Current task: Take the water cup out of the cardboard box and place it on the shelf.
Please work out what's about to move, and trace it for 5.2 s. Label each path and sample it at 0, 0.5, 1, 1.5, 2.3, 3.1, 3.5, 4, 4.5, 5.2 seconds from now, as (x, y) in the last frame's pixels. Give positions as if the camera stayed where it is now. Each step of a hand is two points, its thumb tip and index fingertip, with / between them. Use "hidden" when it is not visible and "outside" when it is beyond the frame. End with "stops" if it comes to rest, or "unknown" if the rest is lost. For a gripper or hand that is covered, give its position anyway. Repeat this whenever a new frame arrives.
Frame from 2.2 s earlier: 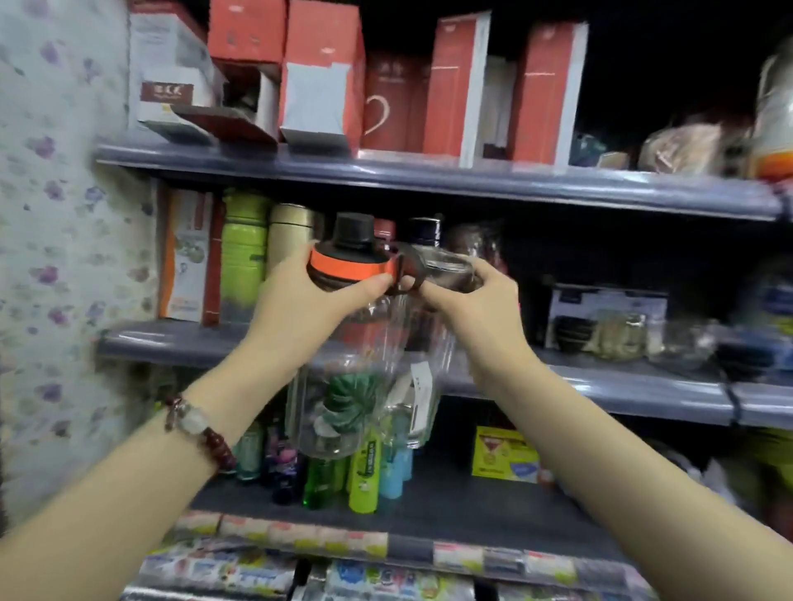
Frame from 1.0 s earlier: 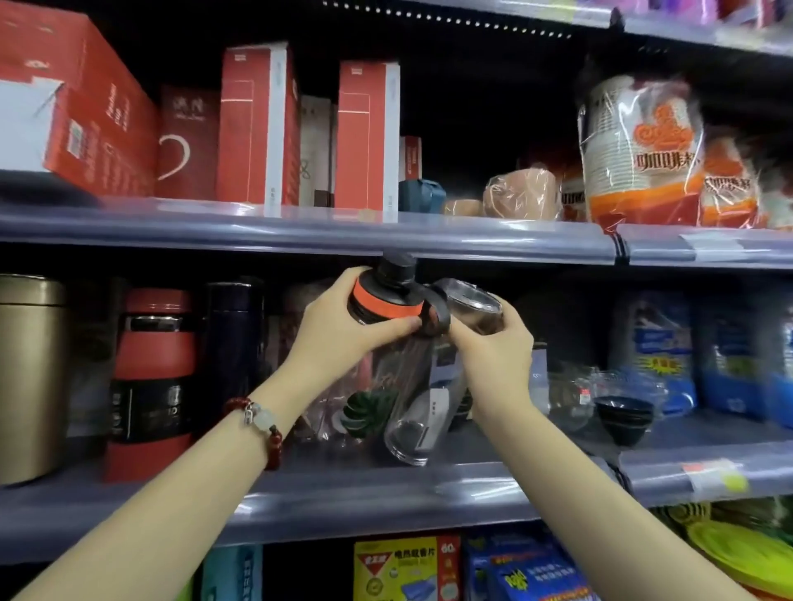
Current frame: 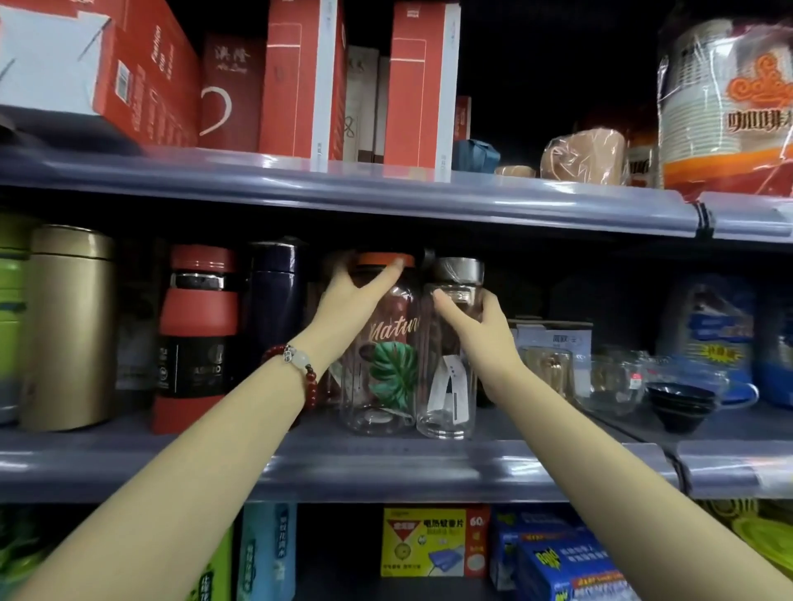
red thermos with black label: (197, 338) (197, 338) (197, 338) (197, 338) (197, 338) (195, 337) (200, 337) (200, 337) (203, 337) (218, 337)
navy blue thermos: (273, 325) (273, 325) (273, 325) (273, 325) (273, 325) (272, 336) (282, 335) (274, 333) (284, 333) (300, 333)
left hand: (402, 261)/(368, 254) (416, 382)/(345, 305) (399, 398)/(358, 314) (388, 391)/(354, 317) (383, 394)/(336, 326) (200, 388)/(191, 334) (201, 398)/(187, 327) (198, 400)/(185, 325) (193, 403)/(210, 344) (218, 406)/(228, 355)
right hand: (429, 291)/(460, 285) (422, 382)/(459, 346) (430, 397)/(449, 364) (444, 384)/(453, 342) (436, 353)/(483, 308) (247, 388)/(288, 334) (246, 393)/(294, 348) (236, 391)/(278, 343) (235, 397)/(281, 354) (256, 391)/(302, 364)

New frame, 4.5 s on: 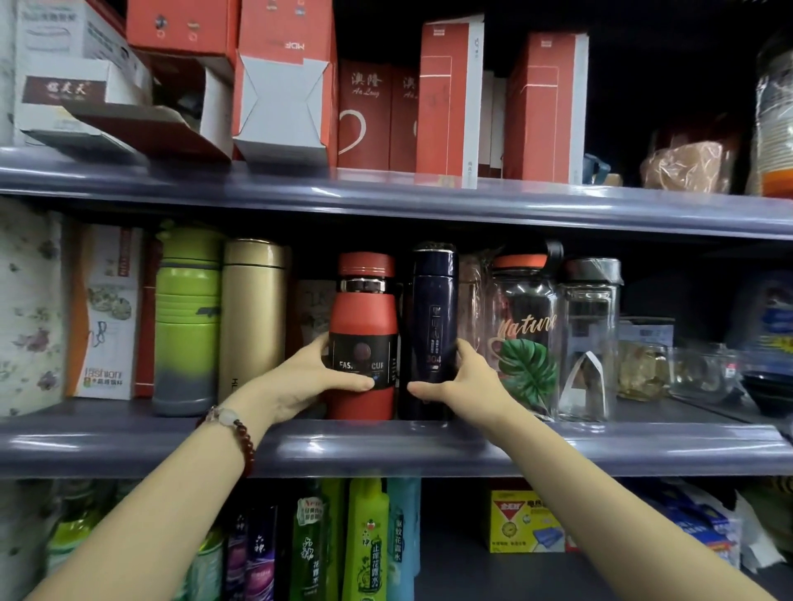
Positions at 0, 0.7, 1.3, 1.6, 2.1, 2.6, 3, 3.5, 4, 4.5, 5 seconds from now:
red thermos with black label: (363, 336) (382, 336) stops
navy blue thermos: (431, 331) (451, 330) stops
green and gray sport bottle: (187, 320) (187, 320) (187, 320) (187, 320) (187, 320) (195, 320) (192, 320) (173, 318) (224, 321) (226, 321) (219, 319)
gold thermos: (253, 325) (253, 325) (253, 325) (253, 325) (253, 325) (252, 328) (255, 329) (264, 329) (292, 329) stops
left hand: (372, 393)/(364, 341) (404, 394)/(382, 351) (406, 394)/(373, 351) (384, 382)/(344, 340) (155, 320)/(134, 301) (216, 354)/(176, 302) (206, 367)/(187, 310) (164, 373)/(181, 324) (228, 371)/(228, 329) (235, 369)/(225, 322) (224, 375)/(225, 327)
right hand: (405, 387)/(429, 350) (426, 381)/(457, 358) (431, 385)/(462, 361) (444, 379)/(484, 325) (239, 368)/(304, 314) (218, 369)/(274, 333) (222, 368)/(276, 333) (228, 380)/(288, 330) (260, 380)/(332, 313) stops

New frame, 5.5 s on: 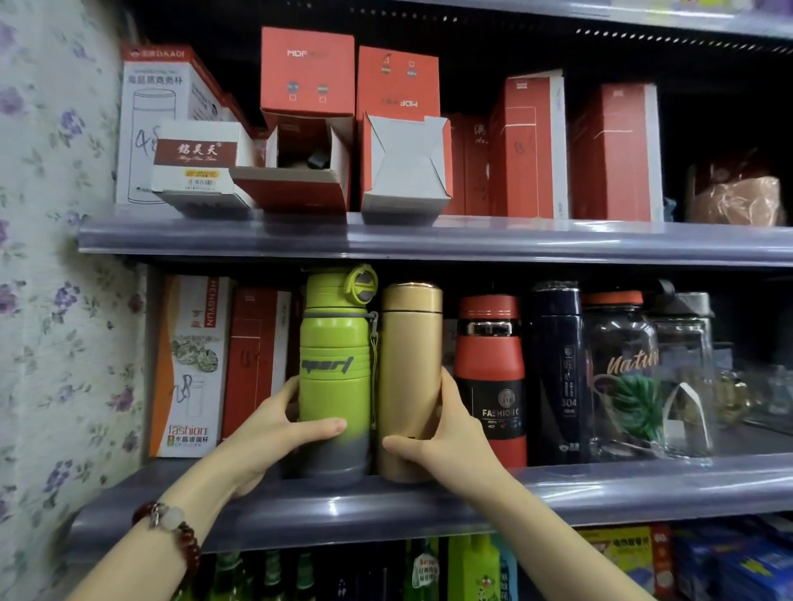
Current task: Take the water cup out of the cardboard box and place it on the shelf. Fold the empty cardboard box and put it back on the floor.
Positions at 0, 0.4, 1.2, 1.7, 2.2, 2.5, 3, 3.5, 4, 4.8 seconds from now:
gold thermos: (410, 380) (409, 380) (429, 385) (429, 385) hidden hidden hidden hidden hidden hidden
left hand: (349, 439)/(337, 377) (348, 424)/(323, 382) (317, 439)/(266, 411) outside unknown
right hand: (384, 438)/(434, 357) (372, 443)/(432, 369) (437, 455)/(434, 423) outside unknown

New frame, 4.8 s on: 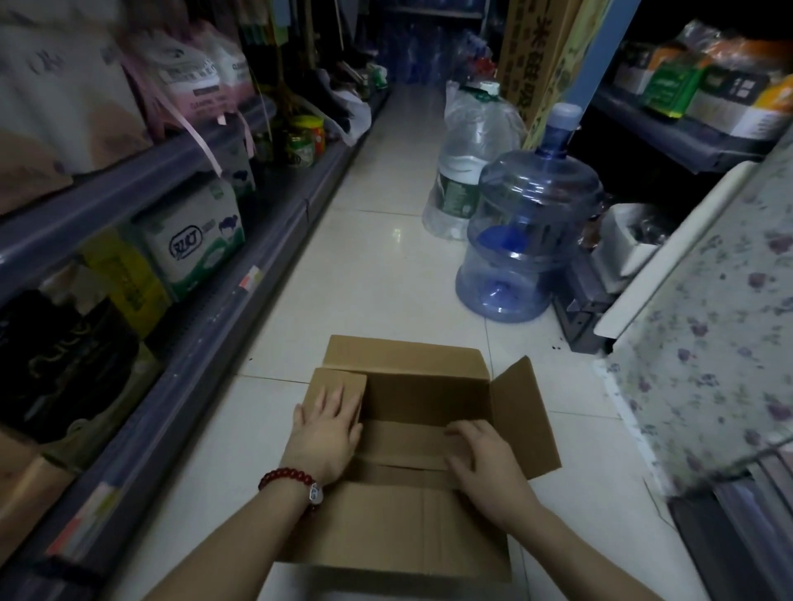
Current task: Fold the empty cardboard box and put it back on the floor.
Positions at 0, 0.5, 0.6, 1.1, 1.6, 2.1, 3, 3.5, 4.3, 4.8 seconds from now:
brown cardboard box: (406, 452) (411, 459) (410, 459) (401, 460) (401, 449) (400, 449) (397, 484) (396, 498) stops
left hand: (359, 416)/(358, 384) (360, 423)/(355, 384) (360, 423)/(356, 384) (365, 427)/(357, 391) (358, 440)/(354, 438) (362, 431)/(358, 426) (320, 429)/(315, 379) (349, 452)/(362, 425) (349, 461)/(360, 435) (347, 461)/(359, 441)
right hand: (447, 448)/(441, 421) (565, 377)/(565, 365) (529, 377)/(526, 366) (461, 403)/(455, 394) (452, 401)/(453, 331) (447, 406)/(452, 329) (466, 457)/(474, 422) (445, 477)/(455, 432) outside/(411, 506) outside/(410, 540)

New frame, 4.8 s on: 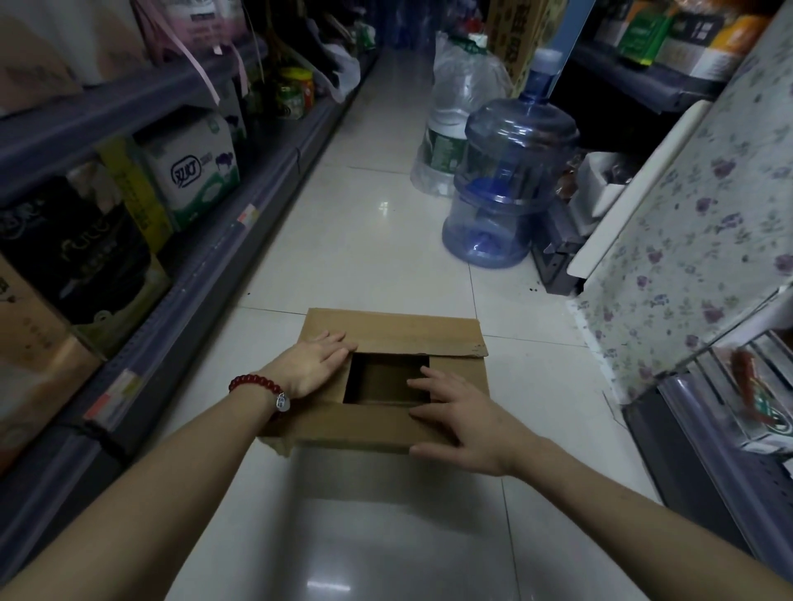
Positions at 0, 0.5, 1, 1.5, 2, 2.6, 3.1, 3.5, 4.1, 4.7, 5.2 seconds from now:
brown cardboard box: (387, 387) (385, 371) (386, 372) (416, 225) hidden hidden hidden hidden outside outside outside
left hand: (348, 348)/(357, 340) (363, 332)/(352, 329) (353, 363)/(347, 336) (358, 203)/(346, 176) unknown
right hand: (411, 447)/(402, 405) (416, 349)/(433, 316) (441, 364)/(451, 329) (514, 211)/(526, 190) unknown

